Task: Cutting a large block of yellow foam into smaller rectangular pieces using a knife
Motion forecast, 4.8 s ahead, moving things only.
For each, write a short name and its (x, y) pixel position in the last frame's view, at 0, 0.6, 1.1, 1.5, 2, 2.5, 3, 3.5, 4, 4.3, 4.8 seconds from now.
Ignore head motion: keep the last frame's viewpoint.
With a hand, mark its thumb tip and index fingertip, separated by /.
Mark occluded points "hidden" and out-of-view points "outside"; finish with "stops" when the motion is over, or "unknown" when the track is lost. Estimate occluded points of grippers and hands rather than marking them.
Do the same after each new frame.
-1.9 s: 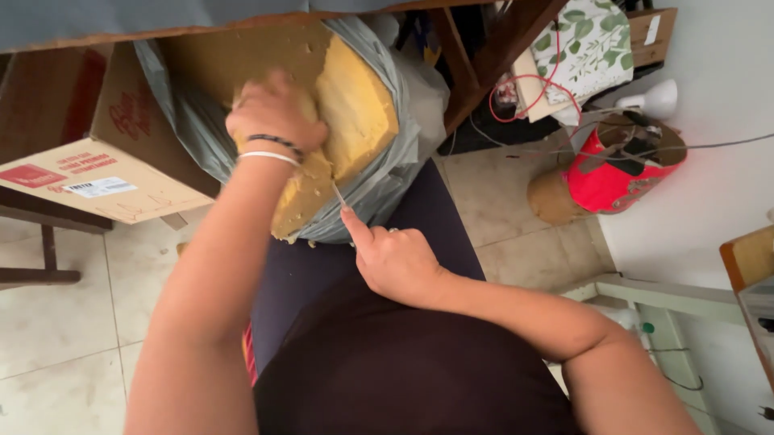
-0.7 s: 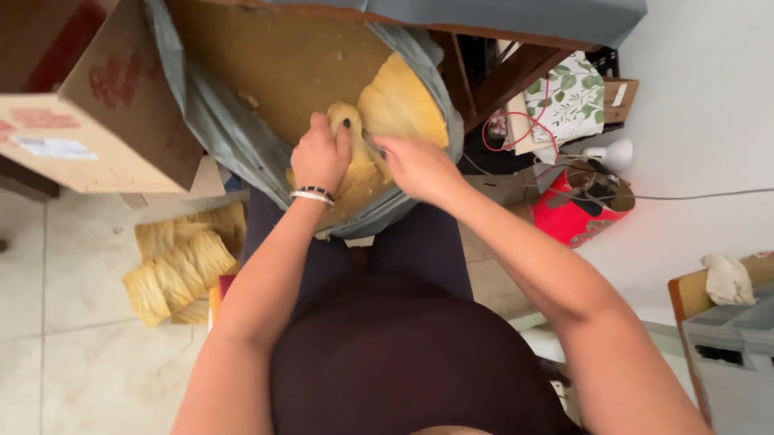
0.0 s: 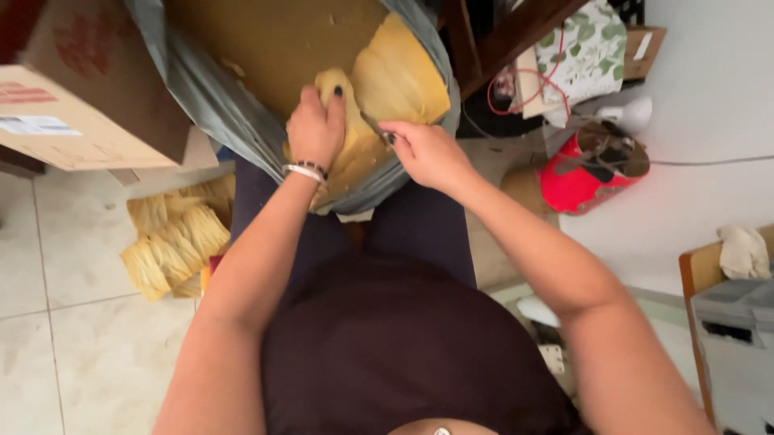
kitchen knife with dark handle: (380, 130) (369, 127) (366, 140) (372, 170) (374, 173) (372, 127) (329, 115) (329, 121) (348, 144) (353, 158) (345, 161)
large yellow foam block: (363, 66) (364, 69) (358, 68) (364, 74) (383, 74) (362, 72) (354, 65) (349, 67) (354, 73) stops
rectangular yellow foam slice: (342, 123) (329, 122) (320, 117) (310, 115) (304, 104) (313, 149) (309, 154) (305, 151) (300, 149) (300, 155) (288, 155)
left hand: (339, 93)/(322, 100) (325, 91)/(311, 104) (311, 89)/(296, 109) (313, 97)/(286, 64) (381, 107)/(327, 39) (321, 122)/(298, 128) (318, 128)/(299, 136) (311, 129)/(290, 137) (307, 123)/(285, 131) (312, 130)/(290, 134) (296, 125)/(270, 143)
right hand: (395, 141)/(378, 129) (384, 132)/(368, 123) (377, 151)/(364, 135) (392, 206)/(379, 178) (390, 213)/(379, 181) (396, 160)/(376, 136) (335, 114)/(331, 116) (337, 128)/(334, 132) (359, 159)/(340, 147) (357, 175)/(345, 154) (354, 172)/(345, 151)

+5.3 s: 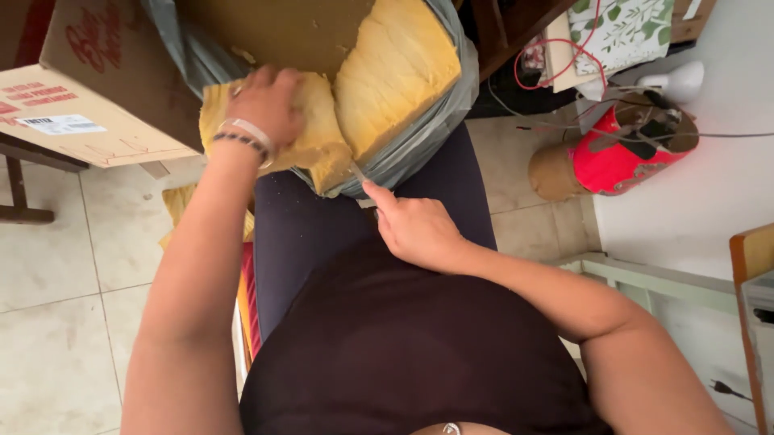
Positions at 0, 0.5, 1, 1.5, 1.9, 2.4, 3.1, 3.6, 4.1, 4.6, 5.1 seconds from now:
kitchen knife with dark handle: (360, 176) (371, 178) (332, 114) (331, 129) (339, 151) (331, 151) (334, 163) (331, 172) (343, 187) (325, 128) (311, 146)
large yellow foam block: (369, 66) (365, 63) (360, 60) (354, 59) (360, 67) (355, 65) (353, 72) (353, 72) (363, 65) (364, 69) (351, 72)
rectangular yellow foam slice: (278, 121) (296, 156) (290, 167) (287, 168) (288, 169) (284, 173) (271, 183) (256, 172) (226, 120) (278, 187) (274, 191)
left hand: (294, 112)/(299, 75) (321, 110)/(298, 113) (315, 113)/(308, 124) (315, 120)/(307, 130) (307, 120)/(298, 129) (294, 126)/(286, 137) (296, 130)/(280, 144) (280, 128)/(263, 144) (321, 122)/(292, 86) (301, 137)/(287, 142) (294, 135)/(285, 144)
right hand: (383, 214)/(369, 183) (399, 206)/(378, 179) (344, 125)/(335, 118) (342, 137)/(334, 127) (359, 164)/(344, 149) (363, 179)/(341, 163) (341, 174)/(334, 156) (355, 200)/(342, 170) (370, 219)/(352, 191) (352, 157)/(329, 135) (330, 168)/(322, 157)

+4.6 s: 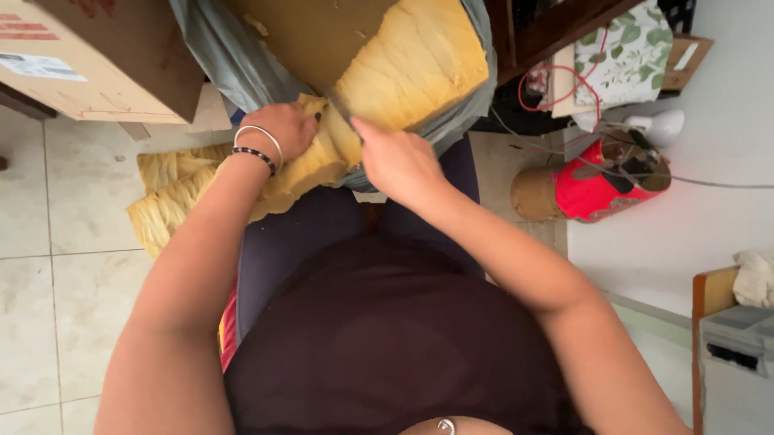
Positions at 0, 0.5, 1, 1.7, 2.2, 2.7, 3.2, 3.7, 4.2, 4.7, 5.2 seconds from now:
kitchen knife with dark handle: (346, 116) (326, 132) (328, 152) (325, 148) (340, 180) (322, 124) (320, 155) (341, 190) (307, 74) (275, 55) (316, 114)
large yellow foam block: (387, 63) (363, 64) (355, 68) (374, 70) (379, 75) (376, 57) (347, 69) (361, 78) (390, 40) (394, 39) (425, 61)
rectangular yellow foam slice: (281, 169) (275, 173) (270, 179) (260, 186) (249, 173) (253, 189) (254, 193) (242, 194) (248, 197) (234, 211) (253, 215)
left hand: (313, 121)/(296, 124) (306, 117)/(292, 126) (295, 123)/(281, 128) (295, 141)/(275, 148) (275, 132)/(251, 136) (282, 143)/(262, 151) (285, 147)/(267, 154) (274, 148)/(255, 154) (273, 155)/(248, 166) (267, 176)/(248, 194) (282, 185)/(251, 189)
right hand: (369, 150)/(348, 124) (344, 158)/(335, 145) (361, 193)/(344, 168) (350, 192)/(334, 160) (376, 226)/(353, 193) (340, 161)/(340, 157) (355, 200)/(337, 169) (386, 233)/(359, 201) (338, 79)/(349, 79) (301, 58)/(316, 65) (360, 153)/(331, 123)

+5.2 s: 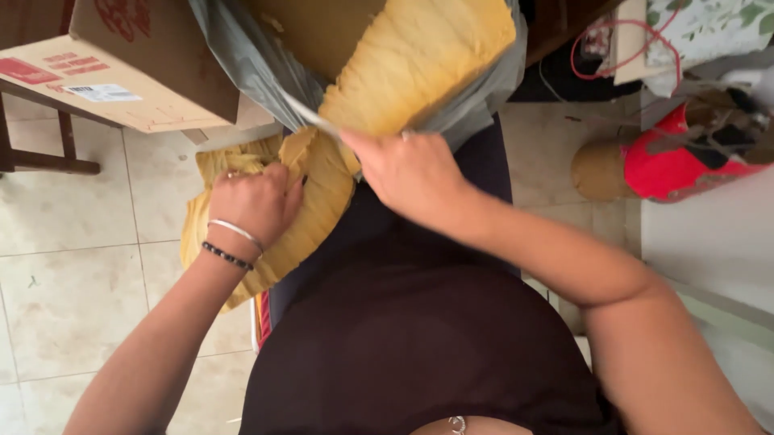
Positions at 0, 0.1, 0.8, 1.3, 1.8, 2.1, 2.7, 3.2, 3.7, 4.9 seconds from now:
kitchen knife with dark handle: (317, 121) (342, 138) (328, 145) (328, 150) (392, 222) (313, 107) (295, 56) (304, 102) (303, 98) (342, 64)
large yellow foam block: (397, 58) (397, 58) (397, 58) (397, 58) (397, 58) (397, 58) (417, 23) (420, 40) (412, 61) (402, 64)
rectangular yellow foam slice: (276, 217) (274, 220) (267, 225) (271, 220) (275, 210) (276, 204) (271, 179) (279, 228) (139, 275) hidden
left hand: (302, 187)/(273, 193) (304, 184)/(273, 191) (313, 188)/(288, 190) (311, 184)/(280, 192) (280, 181)/(253, 187) (283, 171)/(254, 179) (325, 126)/(308, 104) (335, 150)/(307, 163) (179, 212)/(138, 215) (195, 148)/(187, 141)
right hand: (365, 157)/(334, 128) (377, 174)/(363, 158) (343, 167)/(337, 154) (351, 180)/(336, 161) (427, 246)/(407, 226) (368, 122)/(378, 110) (333, 57)/(343, 64) (326, 105)/(348, 91) (331, 97)/(349, 82) (380, 64)/(378, 63)

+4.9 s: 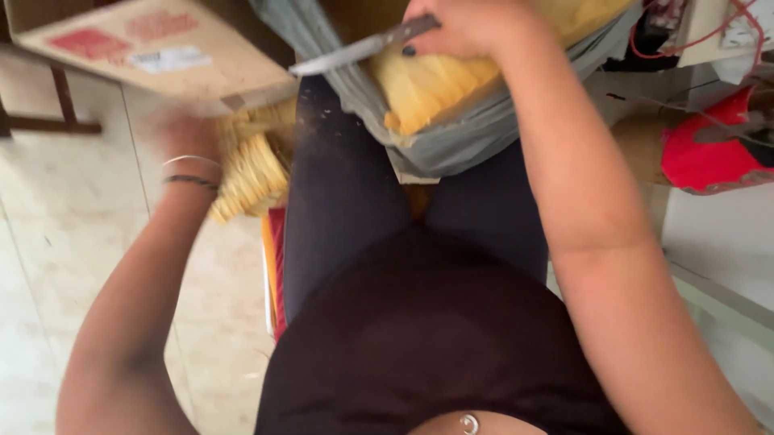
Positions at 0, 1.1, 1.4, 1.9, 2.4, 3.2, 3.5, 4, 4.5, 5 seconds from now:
kitchen knife with dark handle: (366, 48) (353, 71) (322, 24) (405, 36) outside (615, 29) (615, 61) (625, 73) (585, 50) (714, 15)
large yellow foam block: (447, 75) (547, 14) (557, 2) outside (562, 14) (548, 48) outside outside hidden outside
gray plastic bag: (478, 139) (478, 139) (478, 139) (478, 139) (478, 139) (478, 139) (567, 123) (563, 166) (569, 151) (543, 173)
left hand: (196, 127)/(187, 117) (331, 168)/(301, 123) (367, 177)/(360, 138) (423, 99)/(415, 21) (434, 118)/(416, 29) (450, 101)/(425, 37) (555, 142)/(606, 86) (620, 136)/(577, 109) (610, 153)/(555, 125) (619, 41)/(643, 27)
right hand: (412, 51)/(409, 47) (408, 64)/(407, 61) (386, 68)/(382, 46) (469, 75)/(463, 40) (615, 18)/(625, 3) (600, 63)/(621, 30) (598, 95)/(592, 72) (596, 102)/(607, 89) (592, 118)/(620, 92) (740, 97)/(771, 35)

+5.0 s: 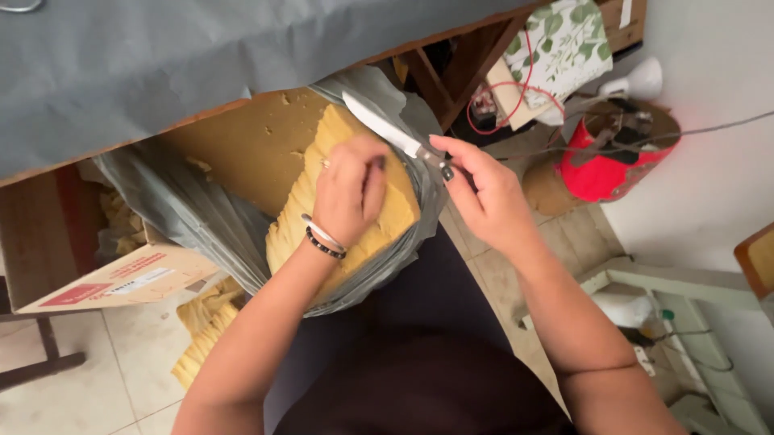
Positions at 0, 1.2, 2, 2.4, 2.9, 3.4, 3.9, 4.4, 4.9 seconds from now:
kitchen knife with dark handle: (402, 140) (384, 163) (324, 148) (391, 184) (416, 225) (405, 226) (394, 216) (408, 260) (394, 270)
large yellow foam block: (308, 175) (303, 200) (299, 206) (298, 203) (301, 205) (292, 192) (303, 188) (310, 190) (298, 177)
left hand: (378, 165)/(384, 154) (336, 142)/(333, 141) (328, 149)/(329, 154) (328, 145)/(330, 153) (320, 138)/(322, 145) (348, 210)/(375, 186) (363, 215)/(363, 217) (349, 201)/(341, 211) (385, 196)/(326, 216)
right hand: (449, 170)/(435, 138) (425, 182)/(403, 170) (372, 163)/(351, 158) (423, 201)/(402, 192) (447, 250)/(434, 236) (434, 251)/(418, 231) (429, 251)/(400, 228) (441, 302)/(420, 275) (427, 322)/(401, 293)

